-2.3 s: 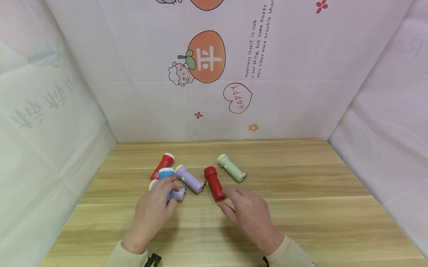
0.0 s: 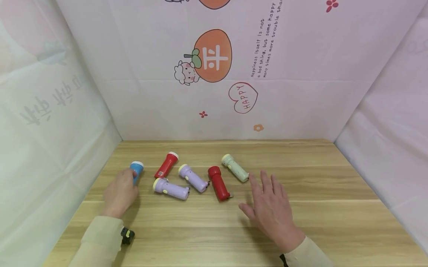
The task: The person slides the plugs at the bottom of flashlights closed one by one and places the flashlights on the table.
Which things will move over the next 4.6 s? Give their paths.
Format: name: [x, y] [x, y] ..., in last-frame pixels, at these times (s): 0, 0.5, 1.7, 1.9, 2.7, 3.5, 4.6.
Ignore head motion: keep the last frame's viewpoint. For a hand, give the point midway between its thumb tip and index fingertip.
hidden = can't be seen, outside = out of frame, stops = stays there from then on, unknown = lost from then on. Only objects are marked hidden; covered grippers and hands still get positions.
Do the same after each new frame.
left hand: [138, 182] [137, 183] [133, 181] [134, 181] [135, 179] [156, 166] [166, 170]

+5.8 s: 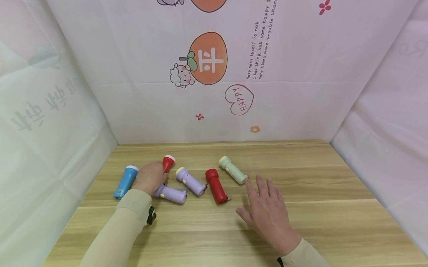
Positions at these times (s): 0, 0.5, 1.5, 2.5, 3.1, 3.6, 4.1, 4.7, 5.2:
red flashlight with white rim: [164, 168] [164, 169] [161, 164] [167, 158] [177, 162] [185, 167] [192, 170] [198, 174] [201, 175]
left hand: [168, 176] [169, 177] [165, 171] [170, 160] [182, 162] [191, 167] [197, 169] [205, 173] [209, 175]

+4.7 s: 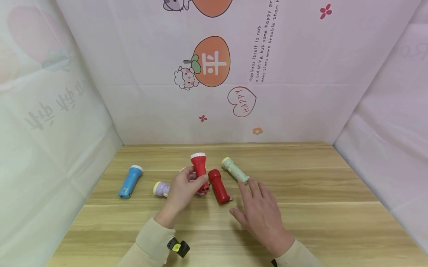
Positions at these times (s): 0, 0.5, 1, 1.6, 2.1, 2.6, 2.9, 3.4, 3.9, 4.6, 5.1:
red flashlight with white rim: [201, 174] [204, 175] [207, 178] [210, 178] [212, 179] [214, 180] stops
left hand: [207, 173] [212, 174] [214, 176] [216, 176] [219, 177] [220, 179] stops
right hand: [240, 195] [237, 195] [234, 195] [228, 196] [224, 198] stops

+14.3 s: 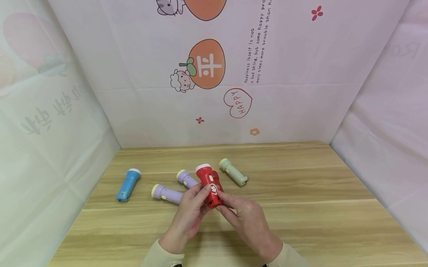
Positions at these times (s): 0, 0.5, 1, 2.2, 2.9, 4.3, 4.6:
red flashlight with white rim: [209, 185] [208, 186] [209, 185] [193, 182] [170, 180] [142, 179] [143, 181]
left hand: [217, 184] [217, 185] [217, 185] [199, 180] [174, 176] [148, 183] [149, 186]
right hand: [221, 202] [220, 202] [220, 203] [235, 195] [241, 196] stops

